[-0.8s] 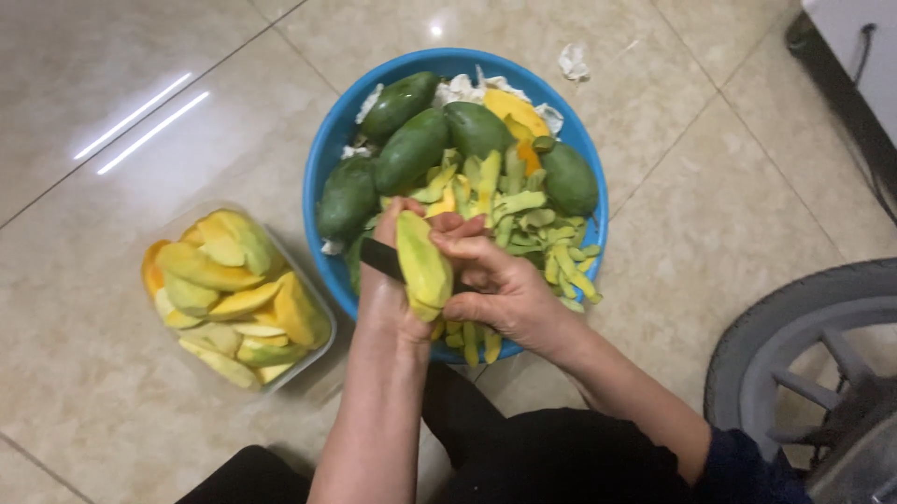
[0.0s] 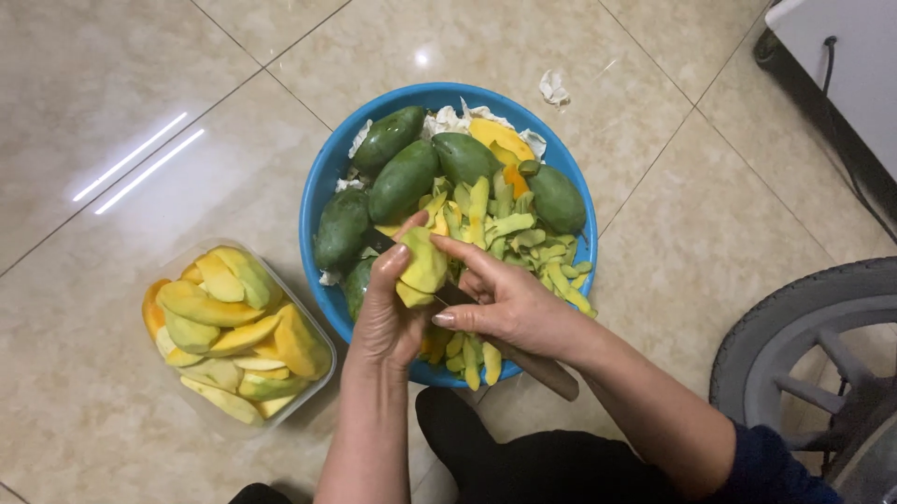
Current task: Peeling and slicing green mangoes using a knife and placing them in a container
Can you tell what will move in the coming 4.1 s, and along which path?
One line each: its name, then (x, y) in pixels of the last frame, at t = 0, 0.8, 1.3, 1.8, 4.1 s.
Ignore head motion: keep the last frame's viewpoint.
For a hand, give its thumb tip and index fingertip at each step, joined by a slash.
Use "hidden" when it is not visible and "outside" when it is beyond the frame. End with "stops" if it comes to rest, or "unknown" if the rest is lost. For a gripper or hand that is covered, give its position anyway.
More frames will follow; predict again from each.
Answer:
peeled mango: (421, 266) (411, 256) (440, 279) (452, 287) (450, 204)
knife with wooden handle: (474, 311) (492, 306) (488, 314) (471, 309) (496, 223)
left hand: (399, 248)/(413, 214) (382, 243)/(408, 218) (430, 304)/(412, 228) (452, 308)/(408, 229) (353, 217)/(350, 198)
right hand: (442, 321)/(437, 234) (549, 211)/(543, 127) (475, 356)/(441, 256) (457, 348)/(440, 256) (450, 111)/(431, 62)

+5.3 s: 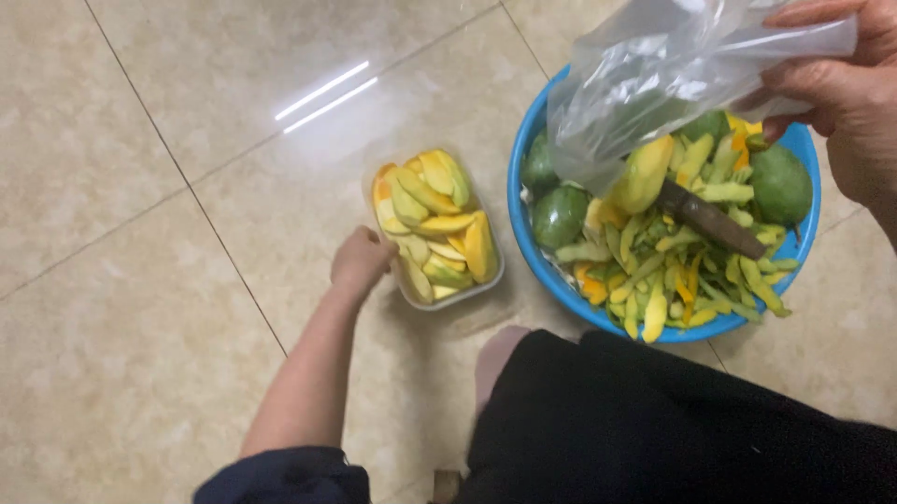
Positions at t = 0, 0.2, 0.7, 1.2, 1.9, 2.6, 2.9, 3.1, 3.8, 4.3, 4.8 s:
clear container of mango slices: (436, 228) (439, 234) (343, 300) (266, 296) stops
clear plastic bag: (666, 81) (624, 81) (443, 144) (420, 190) (399, 218) (406, 217) (410, 227) (415, 236) (402, 249) (432, 232) (429, 235)
left hand: (386, 248)/(380, 250) (394, 255)/(385, 259) (300, 330)/(289, 333) (376, 249)/(337, 167) (372, 215)/(379, 223) (363, 249)/(361, 264) (373, 245)/(359, 276) (346, 240)/(350, 276) (424, 244)/(419, 230) (426, 238)/(427, 239) (449, 251)/(438, 238)
right hand: (783, 76)/(783, 25) (716, 78)/(706, 28) (499, 132)/(490, 97) (478, 164)/(475, 160) (438, 222)/(419, 174) (422, 217)/(415, 189) (412, 205)/(391, 176) (402, 182)/(404, 176) (437, 209)/(437, 218) (449, 245)/(446, 239) (452, 243)/(451, 243)

